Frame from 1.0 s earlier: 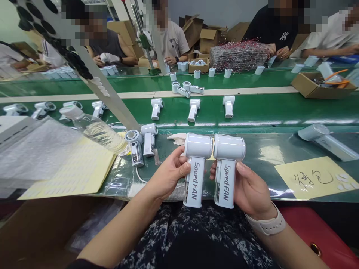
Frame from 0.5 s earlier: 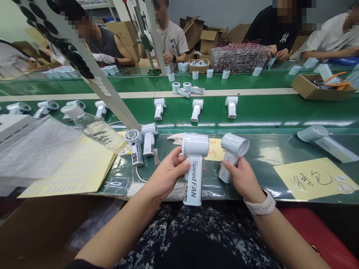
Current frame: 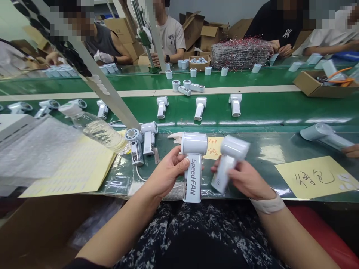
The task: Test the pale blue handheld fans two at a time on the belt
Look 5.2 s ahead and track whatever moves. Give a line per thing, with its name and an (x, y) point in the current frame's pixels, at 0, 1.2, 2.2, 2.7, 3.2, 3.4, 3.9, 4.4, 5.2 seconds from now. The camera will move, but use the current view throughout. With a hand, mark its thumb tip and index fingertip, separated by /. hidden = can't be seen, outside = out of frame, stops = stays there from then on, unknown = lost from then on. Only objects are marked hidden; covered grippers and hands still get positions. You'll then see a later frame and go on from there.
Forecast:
pale blue handheld fan: (194, 163) (192, 164) (202, 184) (85, 171) (166, 155) (183, 172) (194, 177) (163, 173) (179, 180)
pale blue handheld fan: (230, 159) (239, 161) (236, 180) (236, 175) (237, 170) (237, 168) (230, 171) (176, 164) hidden
pale pink wiping cloth: (176, 137) (176, 137) (176, 137) (176, 137) (176, 137) (176, 137) (176, 137) (176, 137) (172, 158)
left hand: (194, 160)/(195, 151) (193, 162)/(192, 152) (201, 193)/(207, 169) (156, 180)/(155, 168) (182, 164)/(180, 158) (195, 167)/(197, 181) (201, 171)/(211, 174) (160, 164)/(176, 171) (190, 179)/(185, 166)
right hand: (229, 165)/(222, 158) (233, 173)/(230, 161) (216, 189)/(218, 164) unknown

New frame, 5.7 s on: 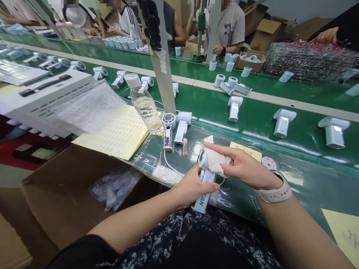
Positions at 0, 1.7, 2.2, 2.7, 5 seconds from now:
pale blue handheld fan: (206, 182) (206, 168) (205, 171) (196, 175) (337, 236)
pale blue handheld fan: hidden hidden hidden (207, 160) (260, 160)
pale blue handheld fan: (334, 131) (334, 131) (335, 121) (255, 127) (221, 131)
pale blue handheld fan: (283, 122) (283, 122) (315, 118) (243, 132) (204, 138)
pale pink wiping cloth: (216, 160) (205, 140) stops
left hand: (224, 185)/(217, 166) (212, 177)/(205, 172) (212, 179)/(206, 171) (205, 178)/(204, 171) (279, 232)/(272, 186)

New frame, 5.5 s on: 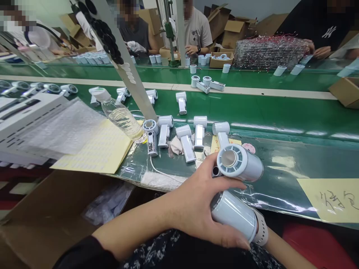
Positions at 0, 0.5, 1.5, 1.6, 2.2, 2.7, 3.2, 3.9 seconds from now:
pale blue handheld fan: (233, 215) (219, 202) outside stops
pale blue handheld fan: (236, 164) (219, 155) (203, 152) (219, 163) (242, 172) (241, 168) stops
left hand: (255, 266)/(249, 189) (209, 175)/(229, 177) (203, 161)/(192, 134) (216, 173)/(206, 141) (187, 152)/(188, 149) (189, 154)/(189, 151) (189, 154)/(190, 153) (202, 165)/(203, 158)
right hand: (193, 242)/(187, 185) (208, 242)/(197, 222) (287, 170)/(291, 151) (257, 174)/(261, 140) (241, 177)/(251, 160) (244, 174)/(250, 157) (239, 172)/(246, 158) (241, 169)/(248, 154)

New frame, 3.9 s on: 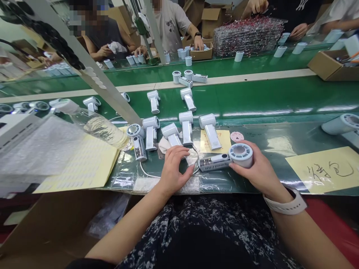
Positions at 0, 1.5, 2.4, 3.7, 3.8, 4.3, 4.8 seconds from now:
pale blue handheld fan: (229, 158) (226, 158) (231, 162) (232, 153) (227, 154) (229, 149) (222, 152)
left hand: (191, 163)/(190, 156) (203, 177)/(205, 160) (185, 161)/(187, 151) (204, 180)/(200, 151) (205, 180)/(200, 152) (206, 183)/(202, 156) (203, 176)/(199, 152)
right hand: (229, 160)/(235, 144) (226, 162)/(233, 145) (232, 167)/(235, 149) (236, 146)/(235, 134) (231, 150)/(233, 137) (228, 148)/(230, 129) (219, 152)/(219, 130)

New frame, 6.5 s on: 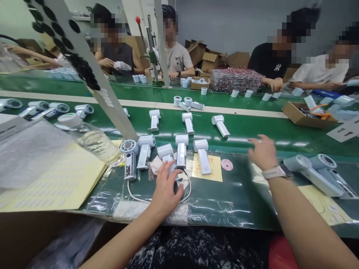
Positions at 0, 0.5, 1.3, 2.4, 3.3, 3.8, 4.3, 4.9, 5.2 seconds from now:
pale blue handheld fan: (220, 125) (194, 120) (194, 122) (162, 179) (161, 168) (162, 171) (164, 171) (166, 166) (166, 163)
pale blue handheld fan: (188, 123) (181, 120) (173, 119) (115, 199) (133, 184) (133, 187) (139, 191) (147, 193) (152, 193)
white charging cable: (145, 201) (145, 201) (145, 201) (184, 212) (160, 244) (161, 238) (161, 243) (159, 251) (159, 251)
left hand: (178, 184)/(182, 175) (174, 187)/(181, 180) (125, 190)/(132, 187) (137, 179)/(160, 175) (125, 175)/(159, 178) (124, 178)/(157, 183) (129, 187)/(163, 185) (146, 193)/(172, 188) (154, 198)/(181, 185)
right hand: (252, 148)/(249, 142) (192, 133)/(195, 130) (195, 129)/(198, 126) (190, 184)/(189, 185) (167, 211)/(168, 227) (172, 207)/(178, 228) (175, 201)/(177, 219) (178, 201)/(180, 196) (178, 202)/(183, 199)

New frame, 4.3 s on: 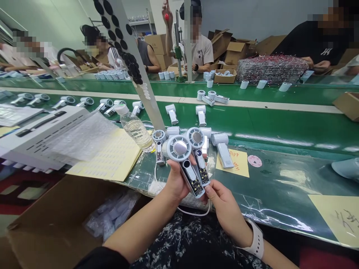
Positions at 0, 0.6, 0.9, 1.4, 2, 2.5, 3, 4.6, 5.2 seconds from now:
pale blue handheld fan: (199, 152) (203, 146) (203, 143) (199, 142) (208, 148) (219, 153) hidden (216, 151) (201, 154)
pale blue handheld fan: (185, 162) (192, 164) (195, 165) (197, 165) (198, 169) (205, 182) hidden (205, 172) (182, 160)
left hand: (170, 161)/(194, 167) (184, 168)/(203, 170) (192, 173)/(211, 169) (199, 177)/(213, 166) (188, 178)/(212, 178) (198, 199)/(219, 189) unknown
right hand: (204, 183)/(204, 200) (208, 182)/(211, 177) (209, 183)/(215, 180) (209, 182)/(216, 173) (228, 190)/(229, 206) (231, 189)/(234, 206) (230, 191)/(235, 196) (210, 181)/(221, 172) (205, 193)/(206, 213)

